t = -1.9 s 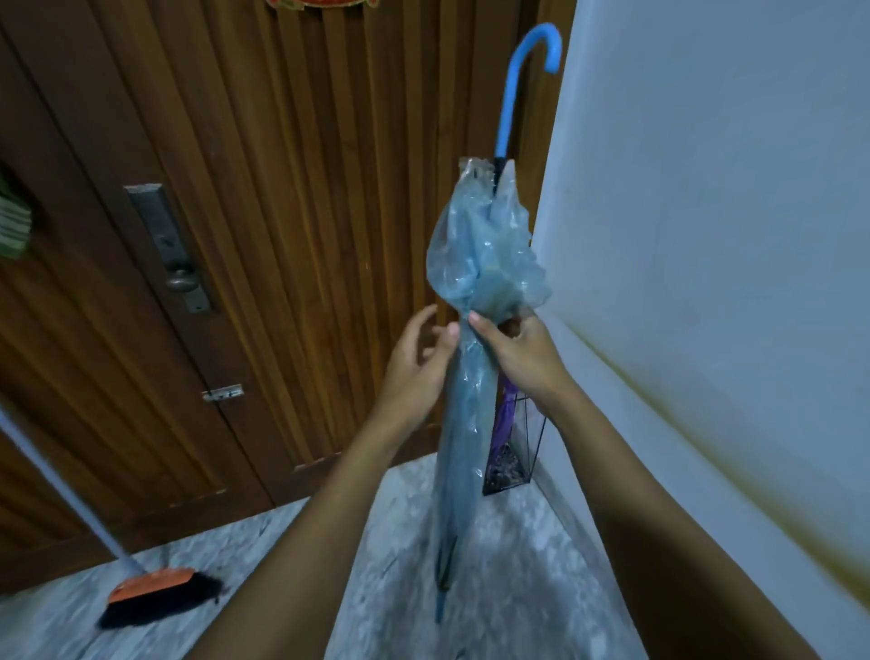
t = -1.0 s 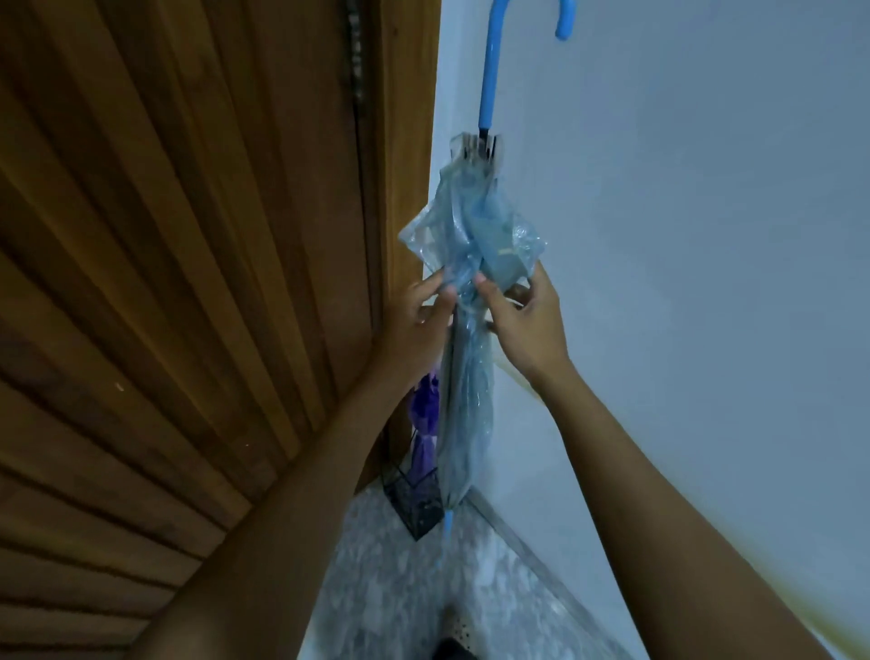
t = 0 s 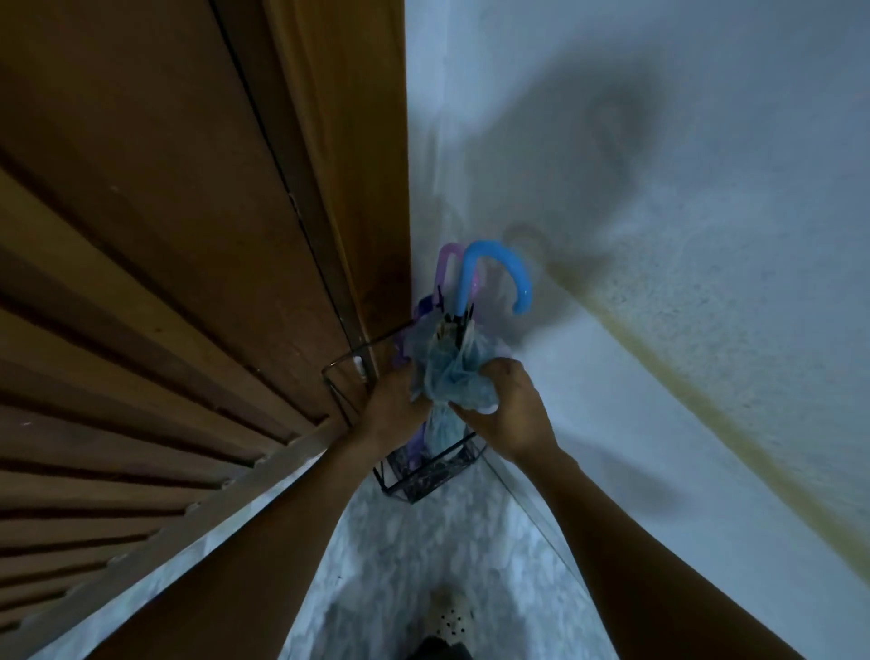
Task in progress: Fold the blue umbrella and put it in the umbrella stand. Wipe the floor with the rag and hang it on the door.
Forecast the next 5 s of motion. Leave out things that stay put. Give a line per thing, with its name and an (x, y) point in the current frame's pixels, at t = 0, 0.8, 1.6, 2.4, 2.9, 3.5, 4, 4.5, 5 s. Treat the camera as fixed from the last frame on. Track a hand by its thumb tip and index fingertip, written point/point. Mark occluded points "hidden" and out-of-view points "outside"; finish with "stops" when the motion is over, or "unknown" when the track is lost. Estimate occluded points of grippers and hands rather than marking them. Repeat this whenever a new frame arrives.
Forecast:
blue umbrella: (447, 382) (466, 398) (462, 402) (451, 448) stops
left hand: (428, 390)/(417, 364) (443, 411)/(446, 396) (441, 415)/(440, 419) (308, 471)/(322, 446) unknown
right hand: (455, 405)/(473, 392) (468, 419)/(489, 405) (467, 415)/(498, 400) (367, 466)/(405, 461) unknown

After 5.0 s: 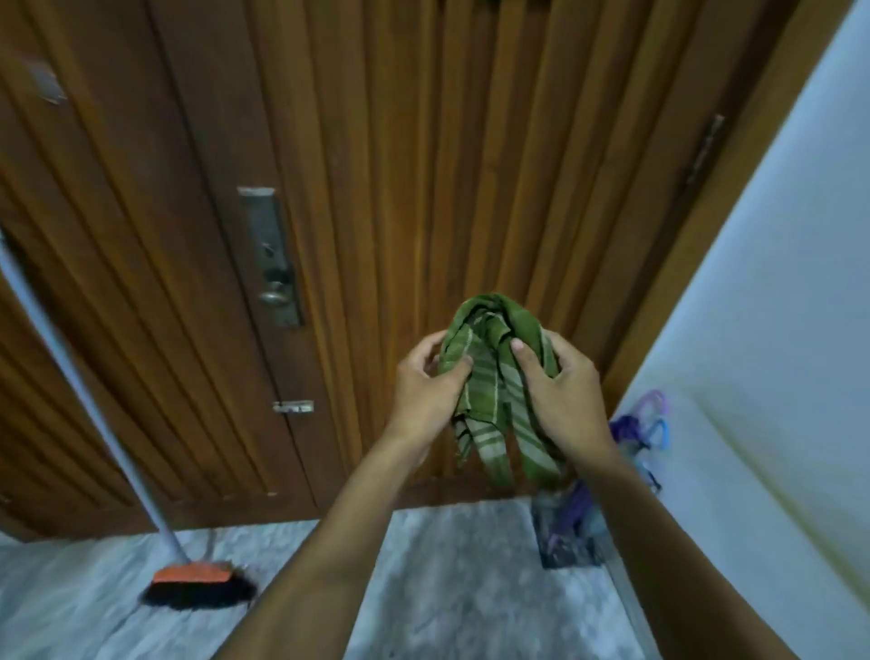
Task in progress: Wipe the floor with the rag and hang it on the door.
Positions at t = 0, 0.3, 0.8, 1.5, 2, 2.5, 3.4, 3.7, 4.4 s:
green striped rag: (496, 378) (586, 471) (652, 579) (603, 583) (558, 594) (603, 589) (526, 587) (523, 583) (505, 532)
left hand: (471, 353)/(469, 333) (568, 425)/(585, 422) (633, 535)/(630, 537) (542, 617)/(523, 575) (542, 619)/(523, 574) (541, 619)/(524, 574) (512, 586)/(510, 571) (492, 578)/(477, 536) (490, 579)/(476, 535)
right hand: (516, 338)/(508, 330) (576, 436)/(577, 413) (648, 557)/(642, 530) (605, 606)/(608, 582) (556, 611)/(554, 590) (597, 609)/(601, 590) (531, 603)/(526, 580) (528, 611)/(528, 584) (516, 548)/(510, 528)

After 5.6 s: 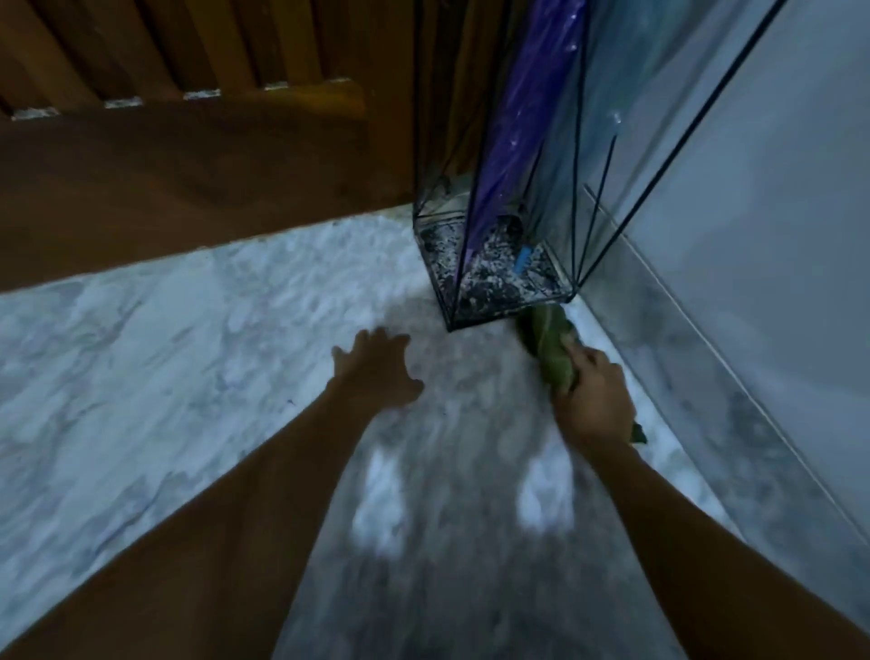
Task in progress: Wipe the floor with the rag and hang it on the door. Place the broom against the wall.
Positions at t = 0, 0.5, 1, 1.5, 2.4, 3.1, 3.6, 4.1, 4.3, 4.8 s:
green striped rag: (552, 347) (445, 371) (404, 164) hidden hidden hidden hidden hidden hidden hidden
left hand: (420, 383)/(407, 331) (424, 384)/(416, 373) (367, 106)/(390, 115) unknown
right hand: (562, 383)/(567, 339) (466, 399)/(458, 376) (406, 144)/(400, 84) unknown

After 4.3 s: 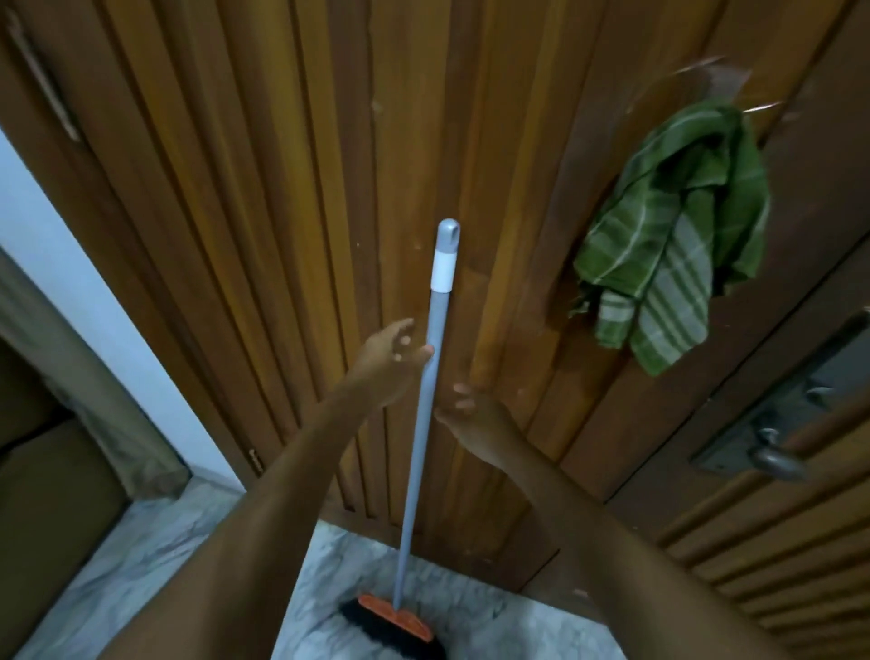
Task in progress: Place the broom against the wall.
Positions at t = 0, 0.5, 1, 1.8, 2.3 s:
broom with gray handle and orange head: (423, 422) (430, 448) (709, 642) hidden hidden
left hand: (430, 348)/(411, 321) (450, 380)/(451, 360) outside unknown
right hand: (432, 410)/(447, 387) (424, 439)/(426, 430) outside unknown

